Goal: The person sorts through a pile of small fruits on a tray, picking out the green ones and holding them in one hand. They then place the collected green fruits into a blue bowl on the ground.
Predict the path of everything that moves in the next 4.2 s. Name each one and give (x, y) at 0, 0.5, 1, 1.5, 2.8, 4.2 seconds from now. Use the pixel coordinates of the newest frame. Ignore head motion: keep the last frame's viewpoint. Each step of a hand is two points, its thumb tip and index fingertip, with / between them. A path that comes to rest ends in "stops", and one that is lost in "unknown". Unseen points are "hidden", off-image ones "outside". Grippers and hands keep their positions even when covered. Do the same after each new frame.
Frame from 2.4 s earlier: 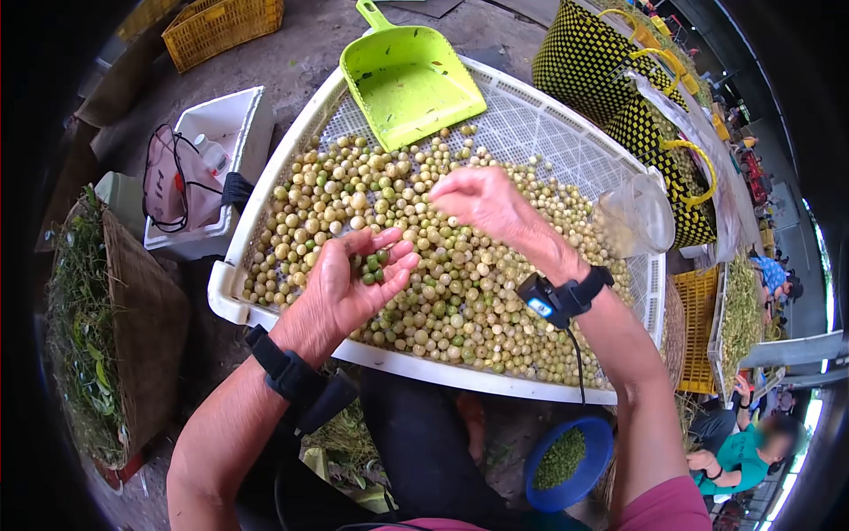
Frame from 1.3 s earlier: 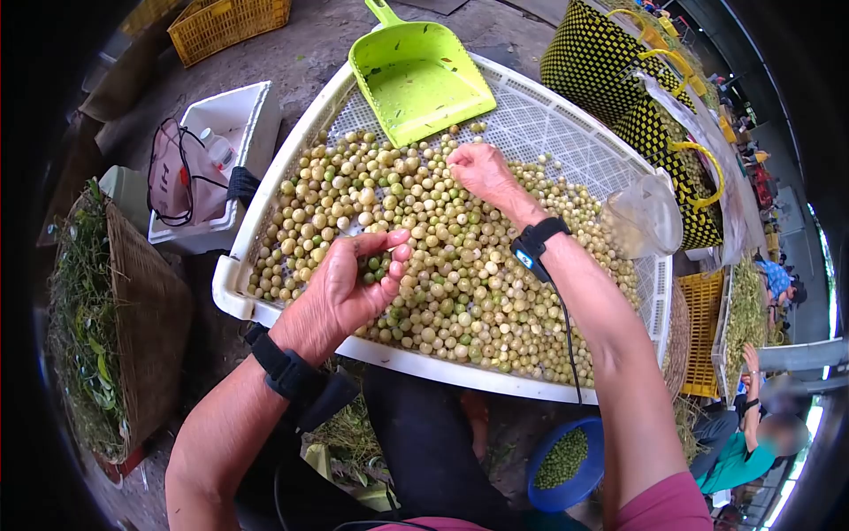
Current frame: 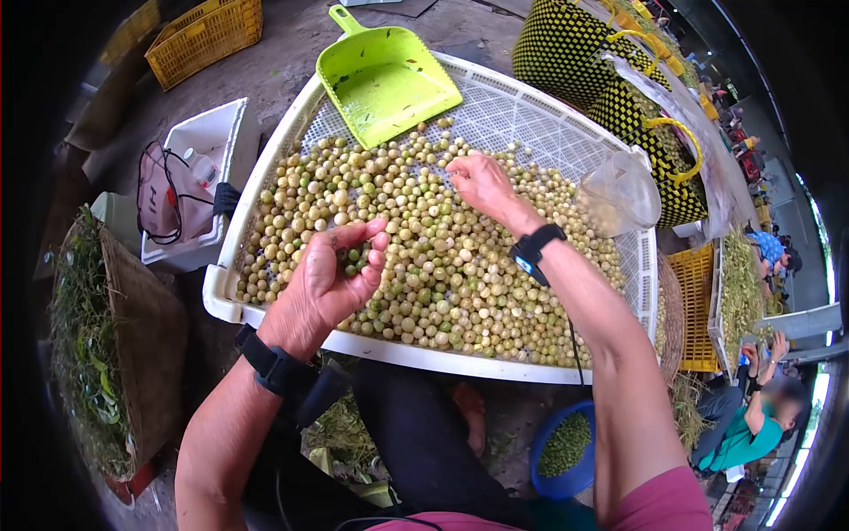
right hand: (457, 176)/(455, 173) (489, 190)/(484, 189) (501, 168)/(491, 163) (467, 181)/(466, 188) (506, 161)/(512, 164) (493, 173)/(484, 162)

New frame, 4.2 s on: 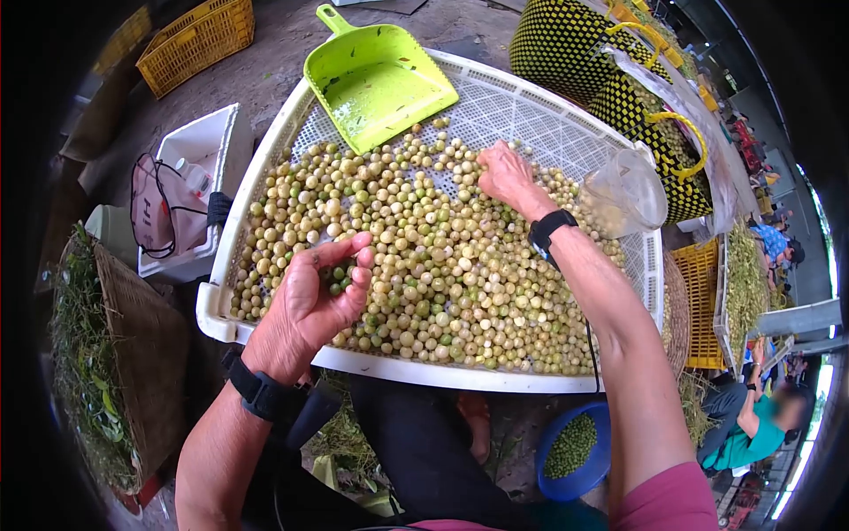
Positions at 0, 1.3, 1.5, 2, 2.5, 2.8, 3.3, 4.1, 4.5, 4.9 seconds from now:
handful of small green fruits: (337, 276) (317, 277) (325, 276) (337, 277) (346, 275) (354, 280) (350, 282) (344, 283) (338, 282) (352, 286)
left hand: (343, 241)/(365, 236) (326, 240)/(346, 232) (333, 239)/(352, 232) (346, 239)/(364, 234) (357, 236)/(375, 231) (365, 246)/(386, 242) (362, 245)/(382, 238) (354, 247)/(373, 240) (352, 245)/(369, 237) (361, 252)/(380, 245)
right hand: (492, 175)/(482, 164) (461, 226)/(464, 230) (464, 218)/(464, 216) (492, 196)/(496, 199) (639, 169)/(638, 171) (524, 200)/(527, 214) (520, 223)/(516, 232) (500, 276)/(493, 273) (644, 177)/(643, 172) (476, 234)/(479, 236)

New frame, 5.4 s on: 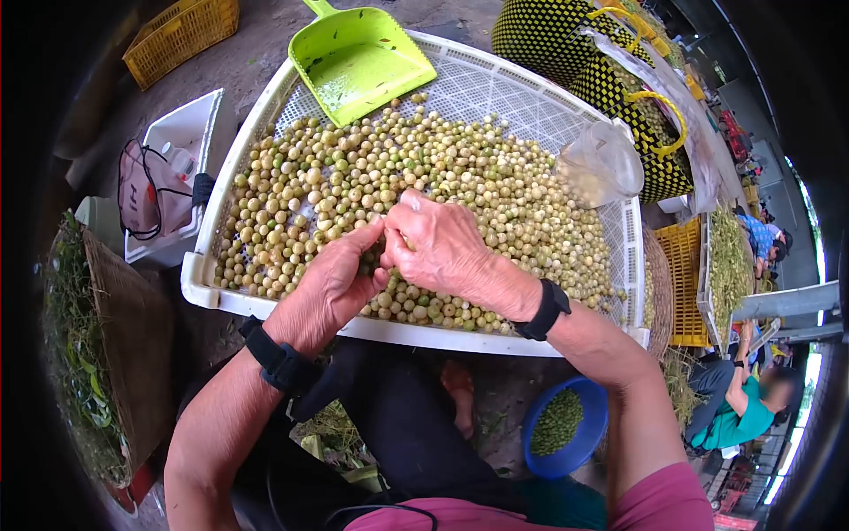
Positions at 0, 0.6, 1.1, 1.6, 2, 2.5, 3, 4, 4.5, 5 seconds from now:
handful of small green fruits: (370, 258) (337, 250) (347, 247) (354, 246) (355, 247) (367, 240) (375, 247) (375, 246) (382, 248) (365, 241)
left hand: (378, 222)/(390, 229) (341, 212)/(360, 213) (350, 214)/(368, 218) (356, 220)/(373, 216) (357, 217)/(373, 216) (363, 212)/(381, 211) (377, 219)/(395, 216) (378, 218)/(395, 218) (383, 220)/(404, 220) (368, 215)/(389, 212)
right hand: (397, 233)/(403, 231) (486, 199)/(480, 203) (439, 176)/(435, 173) (441, 240)/(440, 233) (448, 185)/(442, 183) (399, 214)/(395, 213) (444, 243)/(444, 239) (448, 243)/(454, 243) (493, 163)/(493, 175) (491, 146)/(499, 151)

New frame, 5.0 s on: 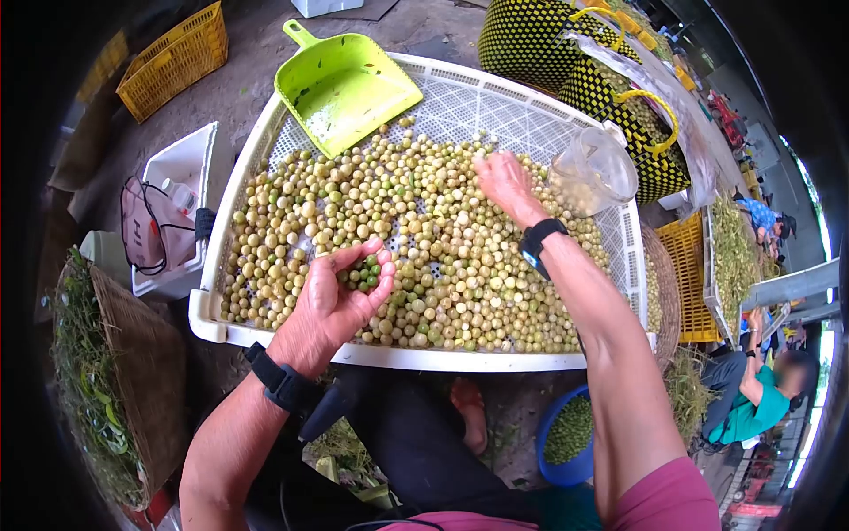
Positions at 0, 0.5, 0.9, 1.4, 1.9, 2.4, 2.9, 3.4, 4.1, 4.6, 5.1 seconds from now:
handful of small green fruits: (359, 273) (342, 274) (341, 273) (355, 271) (355, 281) (334, 271) (375, 290) (372, 298) (296, 261) (281, 264) (298, 272)
left hand: (360, 248)/(380, 244) (342, 247)/(362, 241) (339, 246)/(358, 241) (353, 246)/(372, 241) (356, 253)/(375, 246) (332, 243)/(351, 238) (365, 262)/(383, 260) (376, 268)/(390, 262) (292, 232)/(311, 219) (276, 235)/(291, 225) (293, 245)/(311, 235)
right hand: (480, 165)/(489, 168) (482, 253)/(451, 241) (461, 187)/(449, 183) (391, 219)/(395, 215) (472, 245)/(451, 241) (487, 230)/(475, 220) (399, 274)/(396, 265) (394, 277)/(393, 280) (437, 294)/(428, 295) (355, 304)/(352, 294) (360, 247)/(362, 242)

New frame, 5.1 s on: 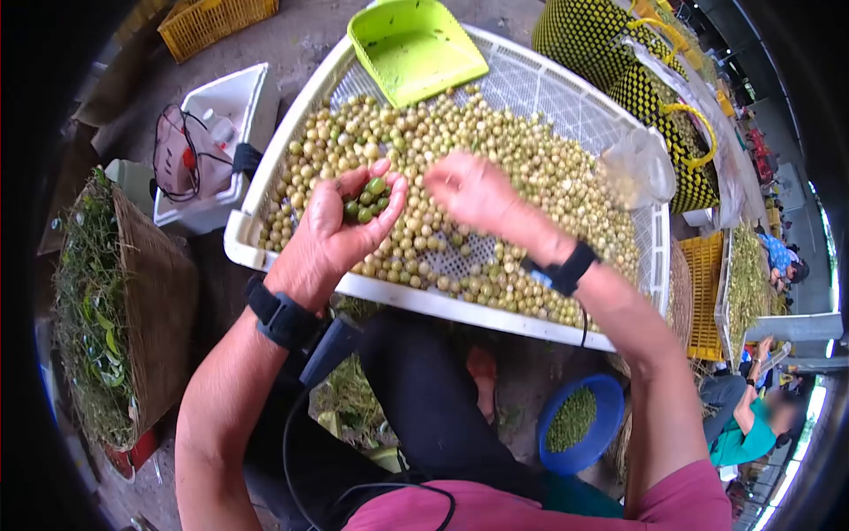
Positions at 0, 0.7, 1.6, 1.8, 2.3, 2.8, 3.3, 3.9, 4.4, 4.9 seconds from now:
handful of small green fruits: (366, 200) (291, 180) (301, 190) (309, 191) (310, 193) (317, 199) (326, 195) (347, 188) (323, 175) (333, 175)
left hand: (367, 173)/(387, 167) (284, 147)/(304, 138) (298, 157)/(318, 149) (308, 158)/(327, 153) (310, 160)/(330, 155) (320, 165)/(337, 160) (322, 167)/(342, 161) (343, 162)/(361, 152) (318, 146)/(340, 136) (329, 144)/(350, 137)
right hand: (431, 189)/(432, 185) (372, 131)/(368, 120) (464, 134)/(449, 125) (442, 129)/(433, 130) (437, 122)/(425, 124) (416, 148)/(408, 142) (395, 137)/(398, 139) (438, 162)/(444, 165) (430, 168)/(432, 173) (476, 175)/(467, 159)

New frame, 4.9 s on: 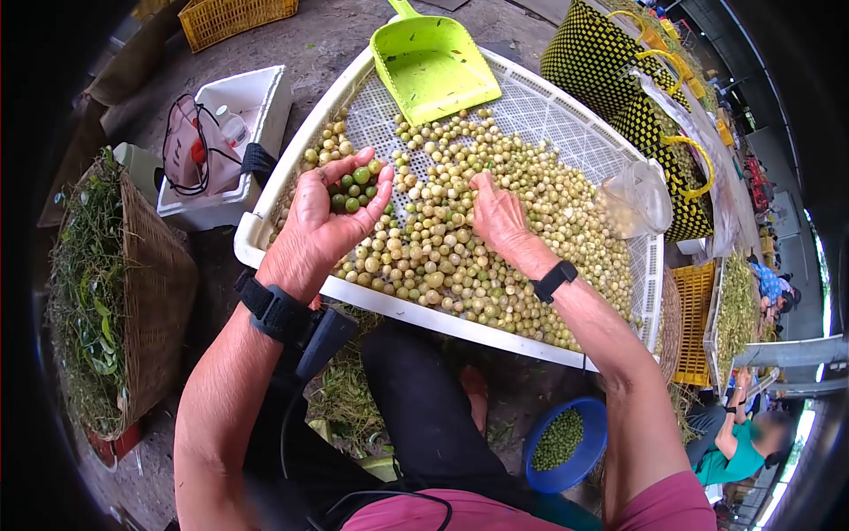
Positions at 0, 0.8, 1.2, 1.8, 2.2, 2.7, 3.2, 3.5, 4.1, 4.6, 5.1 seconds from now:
handful of small green fruits: (354, 189) (346, 183) (338, 188) (342, 182) (337, 190) (344, 189) (352, 191) stops
right hand: (485, 199)/(478, 183) (443, 237)/(430, 228) (413, 269)/(414, 264) (467, 183)/(466, 190) (454, 235)/(447, 234) (499, 155)/(502, 154) (512, 160)/(509, 166) (504, 153)/(500, 158) (475, 159)/(473, 157) (503, 152)/(510, 157) (506, 159)/(491, 148)

